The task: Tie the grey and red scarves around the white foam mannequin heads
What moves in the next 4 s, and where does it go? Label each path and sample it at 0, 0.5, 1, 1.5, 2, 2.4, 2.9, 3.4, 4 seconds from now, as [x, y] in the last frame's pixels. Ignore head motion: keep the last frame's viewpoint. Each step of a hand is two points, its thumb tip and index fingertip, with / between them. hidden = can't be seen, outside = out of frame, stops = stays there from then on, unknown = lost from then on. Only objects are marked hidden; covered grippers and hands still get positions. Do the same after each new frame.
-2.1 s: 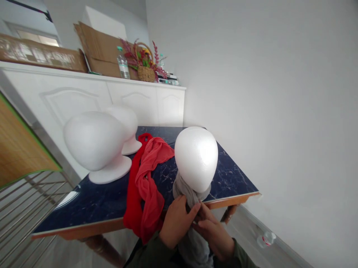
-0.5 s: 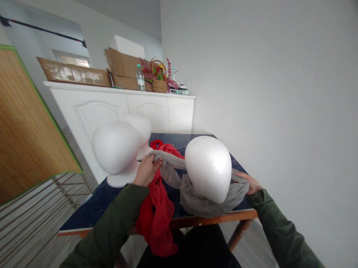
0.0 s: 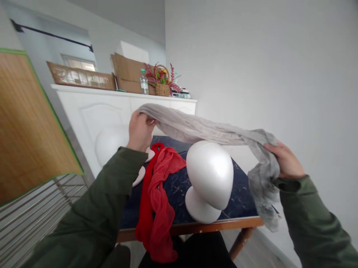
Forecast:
white foam mannequin head: [209, 179] [209, 179] [209, 179] [197, 176] [65, 201] [71, 194] stops
grey scarf: [215, 132] [157, 186] [173, 191] [169, 196] stops
left hand: [149, 113]/[151, 109] [162, 121]/[163, 117] [177, 189]/[179, 174] unknown
right hand: [266, 148]/[259, 144] [178, 223]/[174, 215] [222, 215]/[225, 213] [200, 212]/[204, 189] [180, 208]/[182, 187] [188, 207]/[191, 189] [194, 207]/[191, 196] [195, 211]/[191, 197] [195, 211]/[190, 197]

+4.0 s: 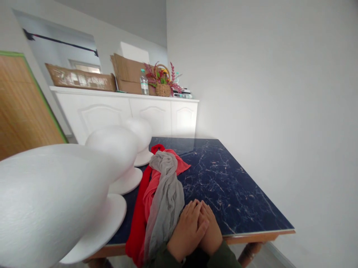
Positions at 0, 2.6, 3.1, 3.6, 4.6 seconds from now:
white foam mannequin head: [53, 206] hidden hidden hidden [218, 184]
grey scarf: [167, 197] [167, 197] [167, 197] [167, 197] [160, 205]

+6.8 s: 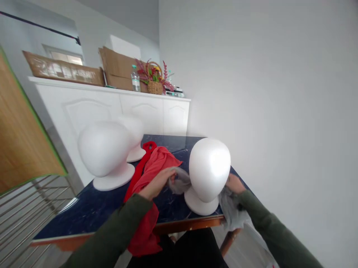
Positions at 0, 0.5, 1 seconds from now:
grey scarf: [227, 199] [223, 207] [194, 210]
left hand: [179, 170]/[176, 178] [184, 205]/[189, 200] [189, 211]/[196, 199]
right hand: [222, 181]/[222, 177] [221, 203]/[219, 201] [200, 209]/[194, 203]

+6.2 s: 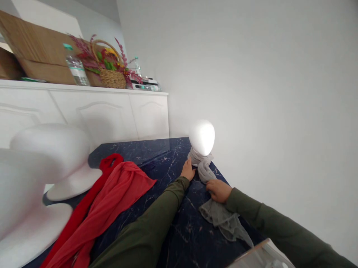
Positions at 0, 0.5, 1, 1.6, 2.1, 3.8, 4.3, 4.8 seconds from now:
grey scarf: [207, 175] [208, 166] stops
coral red scarf: [106, 208] [106, 208] [107, 217] [172, 248] [182, 239] outside outside [202, 208]
white foam mannequin head: [20, 205] [20, 205] [20, 205] [20, 205] outside hidden hidden hidden
left hand: [194, 170]/[191, 158] [172, 216]/[170, 202] [84, 236]/[82, 235] outside [10, 247]/outside unknown
right hand: [212, 195]/[207, 194] [196, 207]/[193, 208] [153, 248]/[153, 248] [162, 250]/[160, 265] [176, 246]/[176, 260] unknown

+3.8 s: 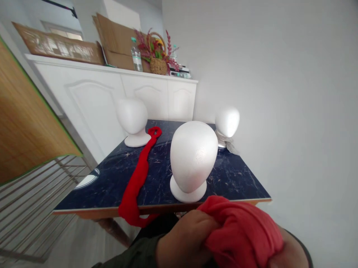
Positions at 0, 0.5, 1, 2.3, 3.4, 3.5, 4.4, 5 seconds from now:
coral red scarf: [241, 232] [193, 200] [219, 171] [178, 193] [180, 195] [180, 194] [178, 191] [178, 188]

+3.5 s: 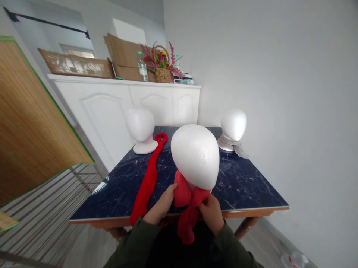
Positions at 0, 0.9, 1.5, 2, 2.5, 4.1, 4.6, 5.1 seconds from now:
coral red scarf: [190, 201] [188, 198] [188, 195] [189, 191] [185, 194] [184, 192] [183, 193] [199, 189]
white foam mannequin head: [195, 160] [195, 160] [195, 160] [195, 160] [195, 160] [195, 160] [195, 160] [211, 156]
left hand: [176, 183]/[182, 185] [185, 198]/[191, 194] [186, 197]/[192, 192] [179, 182]/[181, 179] [162, 201]/[163, 188] [178, 192]/[179, 187] [164, 199]/[158, 187] [194, 180]/[189, 169]
right hand: [195, 201]/[195, 198] [192, 194]/[186, 192] [185, 201]/[189, 203] [197, 193]/[197, 194] [197, 196]/[197, 191] [198, 196]/[198, 187] [201, 195]/[202, 186] unknown

